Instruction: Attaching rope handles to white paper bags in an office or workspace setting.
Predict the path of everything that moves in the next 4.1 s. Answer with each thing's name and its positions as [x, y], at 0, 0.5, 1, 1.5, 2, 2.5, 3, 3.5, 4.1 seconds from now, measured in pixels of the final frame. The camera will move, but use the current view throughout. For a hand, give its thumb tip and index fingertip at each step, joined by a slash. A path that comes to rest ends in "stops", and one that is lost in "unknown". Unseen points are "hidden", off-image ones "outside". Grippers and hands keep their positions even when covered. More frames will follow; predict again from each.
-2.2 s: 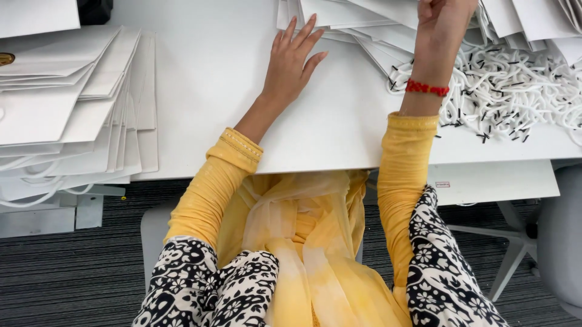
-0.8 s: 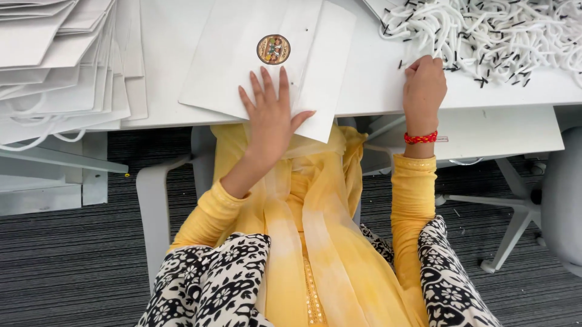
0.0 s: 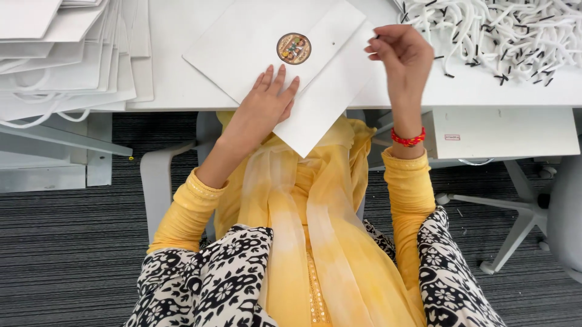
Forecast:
white paper bag with round logo: [286, 65] [273, 60] [282, 62] [277, 54] stops
white rope handle with black tips: [400, 25] [378, 41] [358, 56] [340, 69] [334, 69] [332, 65] [330, 65] stops
left hand: [289, 100]/[292, 75] [258, 98]/[263, 74] [266, 91]/[272, 81] [269, 90]/[266, 78] [269, 87]/[267, 80] [266, 84]/[267, 76] stops
right hand: [379, 39]/[380, 31] outside unknown

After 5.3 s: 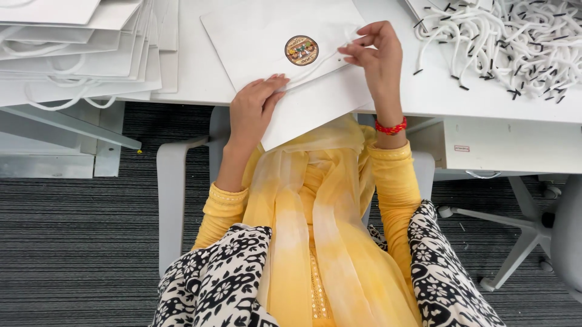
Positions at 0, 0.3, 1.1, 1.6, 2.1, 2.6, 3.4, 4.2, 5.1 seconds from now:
white rope handle with black tips: [333, 45] [329, 41] [328, 38] [326, 37] stops
left hand: [282, 91]/[285, 80] [283, 91]/[286, 81] [282, 88]/[284, 76] [278, 78]/[281, 68] [277, 79]/[282, 68] [276, 79]/[281, 69] [276, 72]/[281, 64] stops
right hand: [354, 45]/[361, 34] [348, 52]/[343, 44] [337, 56]/[345, 53] [335, 64]/[336, 53] [350, 57]/[347, 51] [342, 59]/[343, 53] [346, 67]/[343, 63] [342, 66]/[339, 66] [344, 70]/[338, 62]

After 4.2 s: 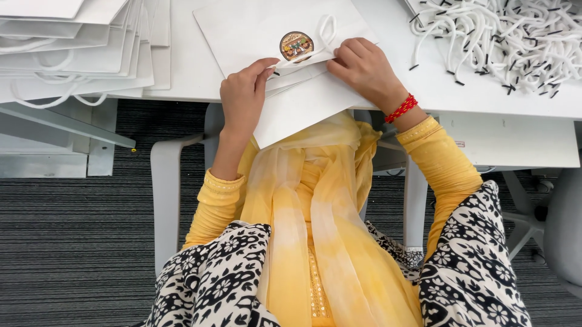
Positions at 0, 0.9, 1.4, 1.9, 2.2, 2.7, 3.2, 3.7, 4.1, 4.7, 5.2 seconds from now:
white rope handle with black tips: [323, 31] [320, 31] [320, 30] [319, 30] [320, 28] [335, 40] [329, 52] [335, 38] [333, 33] [322, 27] [322, 27]
left hand: [270, 68]/[275, 60] [269, 69]/[275, 62] [269, 70]/[275, 62] [267, 71]/[275, 61] [269, 74]/[277, 65] [281, 89]/[285, 81] [279, 88]/[284, 81] [271, 70]/[277, 62] [270, 71]/[277, 63] [281, 93]/[283, 74] [283, 90]/[280, 68]
right hand: [338, 63]/[335, 62] [341, 66]/[334, 59] [341, 64]/[334, 58] [342, 49]/[340, 46] [347, 35]/[350, 31] [366, 35]/[363, 43] [344, 61]/[345, 50] [336, 60]/[343, 55] [341, 59]/[345, 58] [424, 60]/[436, 50] outside/[454, 3]

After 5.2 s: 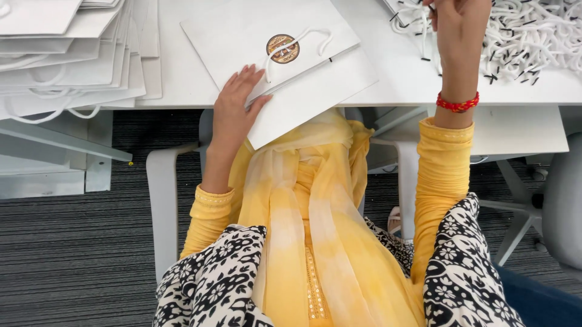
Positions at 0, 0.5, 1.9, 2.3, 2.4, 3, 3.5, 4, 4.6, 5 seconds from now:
white rope handle with black tips: [425, 27] [336, 44] [323, 62] [322, 60] [323, 59] [323, 61] [323, 61] [322, 60] [323, 56] [325, 56]
left hand: [267, 95]/[263, 74] [263, 72]/[262, 58] [263, 74]/[267, 67] [267, 76]/[261, 78] [264, 77]/[262, 76] [266, 84]/[270, 78] [264, 86]/[269, 76] [266, 90]/[272, 73] [268, 86]/[275, 69] [265, 83]/[275, 70]
right hand: outside/[428, 2] [297, 77]/[297, 73] [276, 74]/[291, 73] [278, 82]/[285, 76] [279, 83]/[286, 77] [281, 87]/[278, 78] [277, 85]/[276, 80] [276, 81]/[279, 79] [282, 75]/[283, 75] [284, 72]/[284, 74]

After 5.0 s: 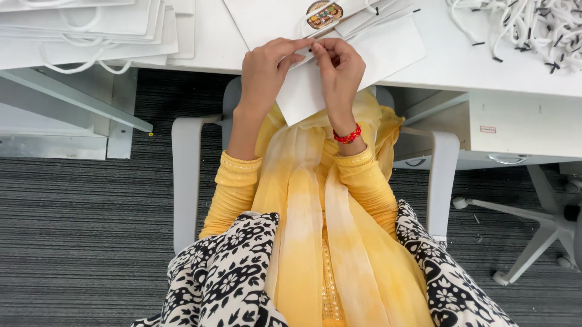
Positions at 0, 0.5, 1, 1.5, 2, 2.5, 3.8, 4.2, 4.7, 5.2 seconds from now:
white rope handle with black tips: [331, 4] [331, 4] [331, 4] [331, 4] [331, 4] [331, 4] [331, 4] [331, 4] [368, 2] [353, 94]
white rope handle with black tips: [366, 28] [366, 26] [372, 70] [414, 67] [375, 58] [354, 63] [361, 65] [385, 69] [381, 95] [356, 92]
left hand: [296, 55]/[309, 40] [293, 53]/[308, 38] [290, 51]/[306, 45] [331, 45]/outside [354, 26]/[349, 5] outside/[350, 4] [358, 4]/[352, 7] [357, 69]/[362, 27] [336, 59]/[336, 13] [343, 128]/[359, 111]
right hand: [317, 44]/[317, 47] [316, 43]/[316, 44] [399, 70]/[392, 68] [502, 63]/[498, 62] [406, 42]/[406, 42] [390, 26]/[391, 24] [394, 16]/[394, 18] [387, 67]/[400, 55] [380, 125]/[382, 113] [372, 97]/[371, 72]

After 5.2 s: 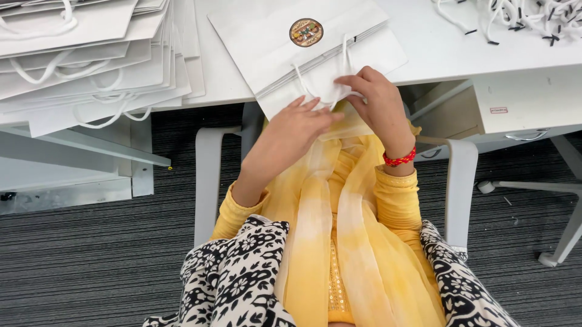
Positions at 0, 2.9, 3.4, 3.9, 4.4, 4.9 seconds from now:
white paper bag with round logo: [304, 45] [56, 17] stops
white rope handle with black tips: [327, 98] [28, 21] stops
white rope handle with black tips: [336, 96] [31, 27] [31, 27] hidden hidden hidden
white paper bag with round logo: hidden hidden hidden hidden [331, 57] [317, 59]
left hand: [325, 131]/[336, 114] [274, 44]/[283, 42] [274, 45]/[283, 44] [235, 34]/[246, 15] [253, 60]/[216, 47] [306, 123]/[301, 113]

